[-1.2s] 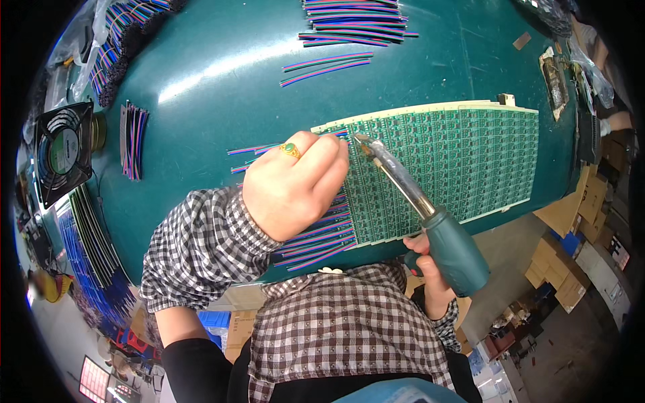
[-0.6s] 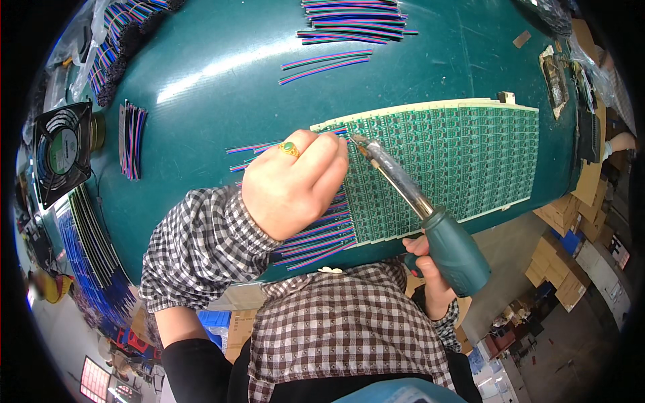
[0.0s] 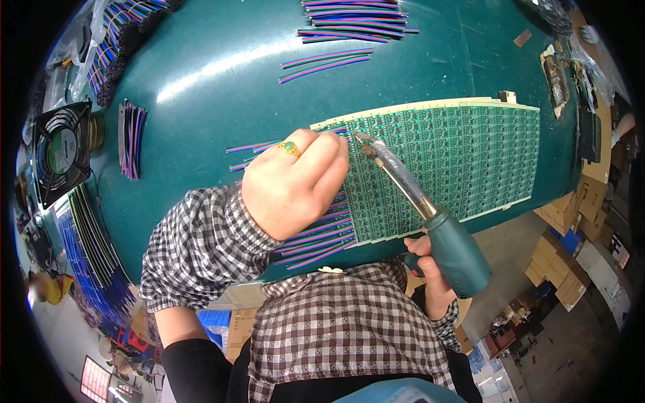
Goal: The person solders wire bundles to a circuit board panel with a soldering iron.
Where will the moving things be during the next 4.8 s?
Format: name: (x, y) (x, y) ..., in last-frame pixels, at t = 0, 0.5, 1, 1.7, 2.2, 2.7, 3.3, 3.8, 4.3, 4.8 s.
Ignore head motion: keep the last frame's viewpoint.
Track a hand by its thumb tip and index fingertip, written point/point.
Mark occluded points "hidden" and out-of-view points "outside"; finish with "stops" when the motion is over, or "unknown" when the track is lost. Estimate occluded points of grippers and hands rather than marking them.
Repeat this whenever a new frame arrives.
right hand: (400, 265)/(426, 227) (399, 268)/(425, 230) (400, 268)/(428, 229) (399, 266)/(426, 228) (397, 265)/(423, 229) (418, 261)/(421, 240) (400, 268)/(426, 229) (398, 266)/(424, 230) (417, 261)/(427, 228) (421, 265)/(429, 225)

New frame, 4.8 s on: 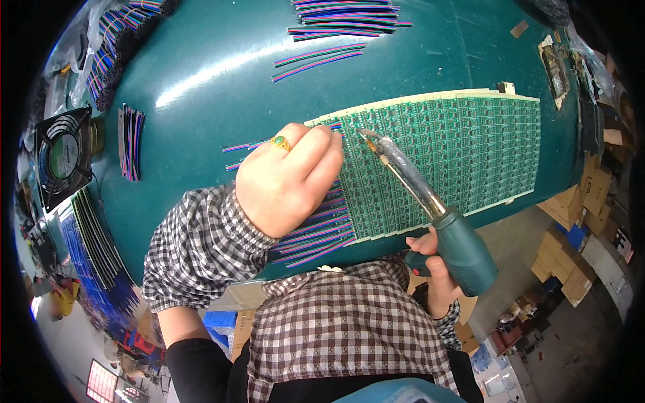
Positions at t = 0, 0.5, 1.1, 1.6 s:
soldering iron with teal handle: (445, 218) (471, 206) (479, 207) (474, 205)
multicolored ribbon wire: (316, 64) (316, 64) (343, 69) (304, 153)
left hand: (322, 164)/(335, 138) (279, 79)/(281, 73) (319, 69)/(316, 56) (316, 141)/(322, 126)
right hand: (422, 263)/(430, 222) (462, 249)/(454, 220) (471, 245)/(460, 209) (465, 247)/(458, 214)

